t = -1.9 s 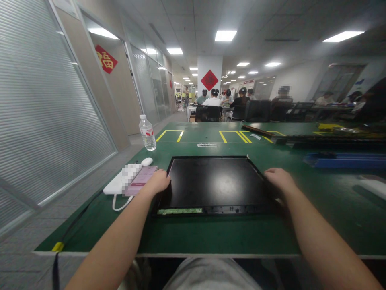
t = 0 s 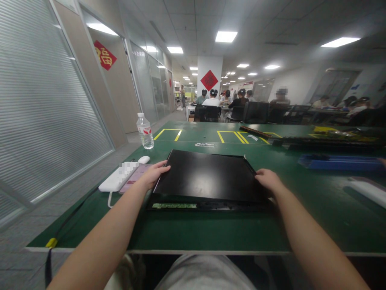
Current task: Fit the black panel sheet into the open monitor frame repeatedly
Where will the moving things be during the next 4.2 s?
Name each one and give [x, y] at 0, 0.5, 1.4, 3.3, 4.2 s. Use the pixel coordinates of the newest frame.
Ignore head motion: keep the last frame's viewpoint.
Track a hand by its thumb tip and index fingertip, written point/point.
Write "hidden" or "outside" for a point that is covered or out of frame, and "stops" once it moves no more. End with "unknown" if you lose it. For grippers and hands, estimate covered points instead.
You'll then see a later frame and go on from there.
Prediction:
black panel sheet: [209, 174] [209, 173] [209, 167] hidden [271, 160]
left hand: [172, 169]/[171, 162] [171, 166]/[170, 158] [169, 160]/[169, 149] [177, 179]/[177, 173] [178, 179]/[178, 173]
right hand: [256, 177]/[254, 175] [256, 177]/[255, 175] [253, 168]/[253, 169] unknown

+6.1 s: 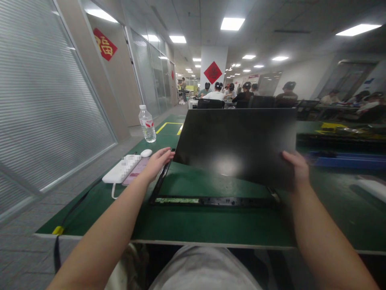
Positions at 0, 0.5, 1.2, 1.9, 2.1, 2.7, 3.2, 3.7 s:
black panel sheet: [238, 146] [233, 143] [224, 141] [217, 157] [216, 160] [215, 163] [215, 164] [215, 166]
left hand: [172, 151]/[171, 148] [172, 154]/[169, 147] [175, 154]/[175, 151] [177, 160]/[175, 159] [179, 163]/[173, 155] [180, 163]/[171, 158] stops
right hand: [280, 153]/[280, 148] [280, 154]/[280, 148] [269, 155]/[272, 148] [258, 162]/[257, 159] [256, 164]/[256, 160] [256, 165]/[254, 162] [256, 165]/[253, 166] [255, 165]/[252, 166]

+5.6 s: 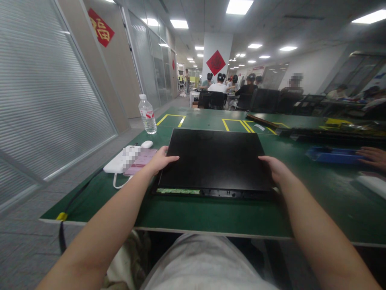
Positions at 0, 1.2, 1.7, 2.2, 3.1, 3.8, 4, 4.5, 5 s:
black panel sheet: [216, 159] [216, 158] [216, 158] [216, 158] [215, 158] [209, 159] [208, 161] [211, 162] [212, 162]
left hand: [181, 158]/[174, 150] [180, 158]/[173, 150] [180, 158]/[173, 150] [180, 158]/[173, 150] [180, 158]/[172, 150] [169, 151]/[166, 150] [169, 152]/[167, 151] [171, 154]/[169, 151] [173, 157]/[173, 151]

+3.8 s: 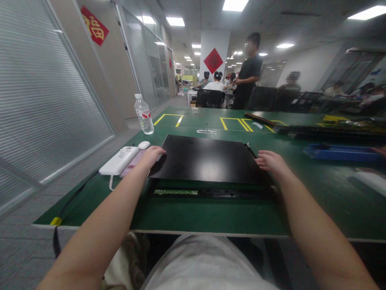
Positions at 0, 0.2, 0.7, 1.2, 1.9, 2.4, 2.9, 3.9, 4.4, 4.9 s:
left hand: [166, 151]/[164, 150] [167, 152]/[164, 151] [168, 154]/[166, 151] [170, 157]/[170, 151] [171, 158]/[172, 153] [171, 158]/[170, 153] [172, 158]/[170, 153] [170, 154]/[170, 151] [170, 157]/[171, 155] [170, 160]/[170, 161]
right hand: [257, 156]/[257, 153] [256, 156]/[256, 154] [259, 157]/[258, 156] [260, 158]/[258, 158] [260, 159]/[258, 160] stops

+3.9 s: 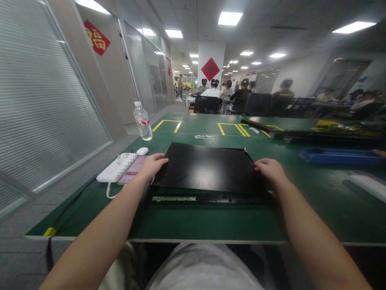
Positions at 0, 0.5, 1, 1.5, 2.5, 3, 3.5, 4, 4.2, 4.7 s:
left hand: [169, 160]/[169, 156] [169, 163]/[169, 161] [169, 166]/[169, 167] [168, 167]/[168, 169] [161, 168]/[168, 165] [172, 168]/[175, 161] [192, 191]/[197, 179] [193, 196]/[200, 184] stops
right hand: [256, 164]/[254, 166] [257, 165]/[254, 166] [257, 165]/[254, 166] [257, 165]/[254, 165] [257, 165]/[255, 165] [257, 166]/[254, 166] [252, 168]/[251, 163] [253, 196]/[243, 169] stops

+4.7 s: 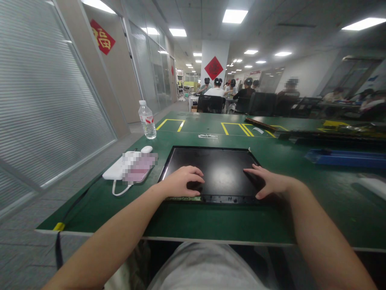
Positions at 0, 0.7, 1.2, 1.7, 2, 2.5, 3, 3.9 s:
left hand: [199, 194]/[205, 185] [200, 194]/[206, 188] [190, 172]/[192, 168] [166, 166]/[165, 167] [168, 167]/[172, 166] [174, 158]/[172, 151] [179, 158]/[169, 149] [179, 162]/[176, 152]
right hand: [258, 199]/[245, 170] [259, 199]/[246, 170] [252, 177]/[248, 166] [260, 171]/[260, 167] stops

